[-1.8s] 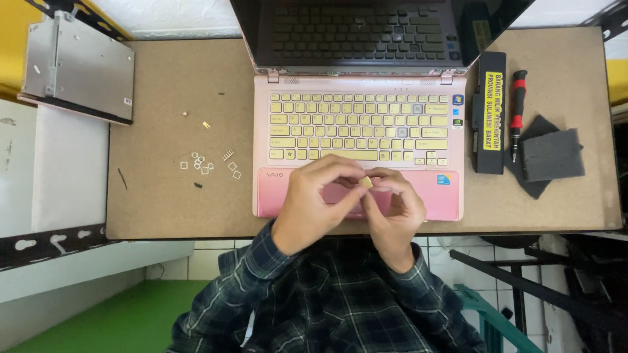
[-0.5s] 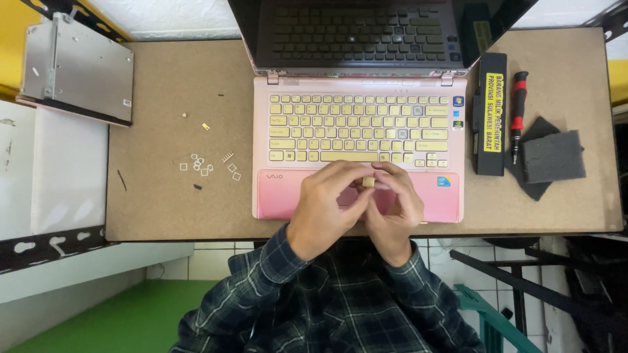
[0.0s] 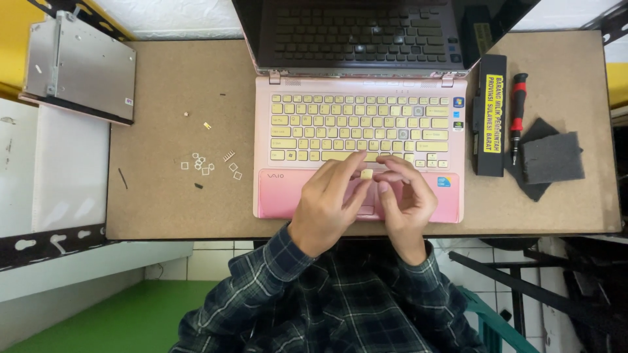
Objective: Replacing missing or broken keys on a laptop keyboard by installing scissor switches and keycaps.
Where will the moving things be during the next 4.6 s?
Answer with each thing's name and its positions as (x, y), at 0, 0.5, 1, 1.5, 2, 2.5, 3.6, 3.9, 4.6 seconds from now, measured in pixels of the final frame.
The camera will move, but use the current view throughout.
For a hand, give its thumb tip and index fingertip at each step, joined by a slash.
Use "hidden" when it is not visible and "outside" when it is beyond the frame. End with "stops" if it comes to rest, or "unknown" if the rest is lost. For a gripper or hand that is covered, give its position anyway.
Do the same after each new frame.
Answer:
pale yellow keycap: (366, 174) (375, 180) (381, 167) (404, 141) (345, 117) (388, 145) hidden hidden hidden
pale yellow keycap: (398, 146) (398, 146) (398, 146) (398, 146) (398, 146) (422, 136) (441, 134) stops
left hand: (366, 177)/(366, 154) (372, 185)/(378, 162) (379, 172)/(383, 161) (399, 146)/(406, 137) (344, 123)/(345, 112) (385, 151)/(391, 141) (395, 161)/(404, 152) stops
right hand: (380, 179)/(384, 161) (377, 179)/(386, 154) (415, 164)/(418, 155) (443, 153)/(450, 139) (401, 153)/(401, 147) (422, 138)/(422, 134) (442, 134)/(442, 133) stops

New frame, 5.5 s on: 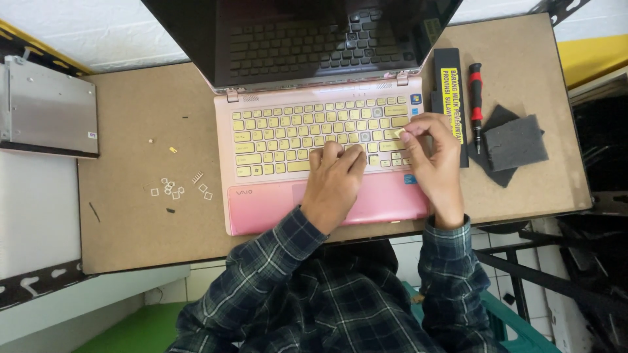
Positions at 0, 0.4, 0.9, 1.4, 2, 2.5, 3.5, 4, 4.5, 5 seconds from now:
pale yellow keycap: (399, 132) (403, 129) hidden hidden hidden hidden (368, 178) (375, 181) (378, 163) (366, 136)
left hand: (360, 162)/(365, 155) (361, 161)/(365, 153) (359, 181)/(368, 167) (363, 181)/(371, 165) (369, 180)/(374, 167) (367, 170)/(376, 155) (369, 182)/(373, 171) (369, 183)/(383, 174) (375, 168)/(385, 158) (361, 146)/(366, 136)
right hand: (403, 130)/(405, 128) (413, 129)/(402, 126) (401, 170)/(385, 172) (397, 170)/(379, 167) (398, 169)/(379, 165) (398, 165)/(402, 144) (381, 177)/(383, 135) (379, 187)/(391, 132) (380, 168)/(392, 130) (398, 144)/(396, 128)

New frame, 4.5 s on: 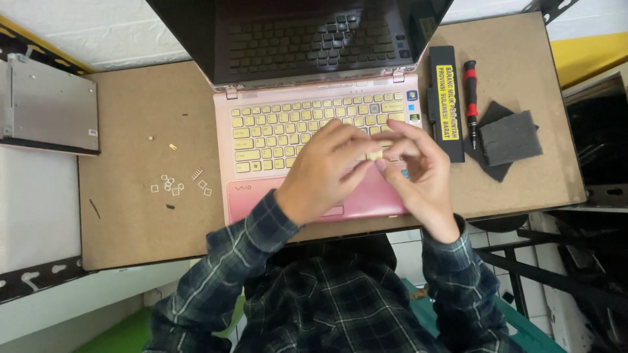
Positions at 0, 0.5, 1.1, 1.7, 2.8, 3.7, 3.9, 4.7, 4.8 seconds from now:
pale yellow keycap: (375, 155) (363, 131) (364, 131) hidden hidden (352, 131) stops
left hand: (372, 160)/(381, 150) (358, 141)/(363, 131) (360, 140)/(358, 135) (363, 130)/(360, 130) (361, 129)/(360, 134) (121, 163)/(124, 143) (94, 209)/(109, 186) (207, 193)/(205, 176) (201, 187)/(208, 176)
right hand: (377, 160)/(387, 122) (394, 138)/(392, 122) (395, 139)/(391, 126) (397, 138)/(393, 126) (394, 139)/(390, 127) (421, 134)/(407, 134) (411, 133)/(401, 133) stops

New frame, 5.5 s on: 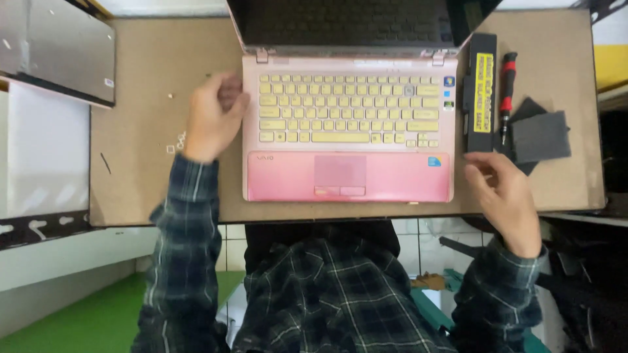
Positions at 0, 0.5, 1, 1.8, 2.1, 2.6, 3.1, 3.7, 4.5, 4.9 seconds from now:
pale yellow keycap: (412, 202) (412, 202) (412, 205) (416, 205) (412, 206) (404, 209) (400, 203) (406, 200) (408, 167) (408, 162)
left hand: (245, 95)/(240, 78) (253, 81)/(231, 52) (249, 85)/(236, 61) (405, 199)/(406, 201) (409, 204)/(410, 207) (391, 210)/(401, 217) (399, 209)/(403, 188) (398, 208)/(400, 198) (399, 169)/(421, 153) (400, 166)/(414, 154)
right hand: (472, 170)/(466, 159) (414, 209)/(419, 197) (414, 208)/(420, 203) (417, 209)/(420, 208) (413, 212)/(415, 211) (406, 213)/(403, 198) (404, 206)/(398, 206) (410, 197)/(404, 199) (415, 165)/(422, 144) (416, 160)/(423, 135)

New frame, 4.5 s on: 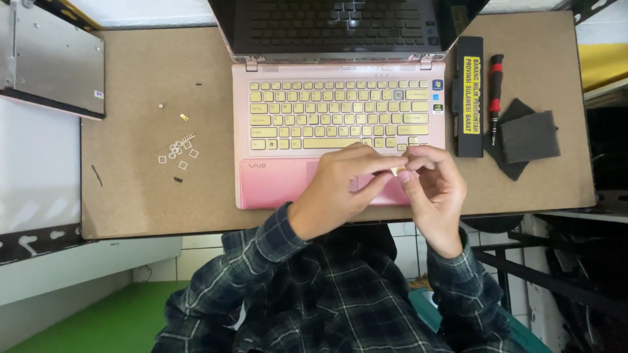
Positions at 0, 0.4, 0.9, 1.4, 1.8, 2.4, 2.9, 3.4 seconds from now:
pale yellow keycap: (397, 171) (397, 165) (399, 95) (399, 95) (397, 95) hidden hidden hidden
left hand: (387, 174)/(407, 158) (388, 170)/(401, 158) (406, 102)/(403, 89) (397, 98)/(387, 95) (384, 105)/(393, 92) (393, 100)/(395, 101) (393, 100)/(393, 101) (386, 98)/(392, 102)
right hand: (404, 169)/(410, 147) (405, 164)/(410, 138) (445, 97)/(439, 91) (430, 107)/(424, 99) (421, 107)/(411, 91) (409, 109)/(403, 102) stops

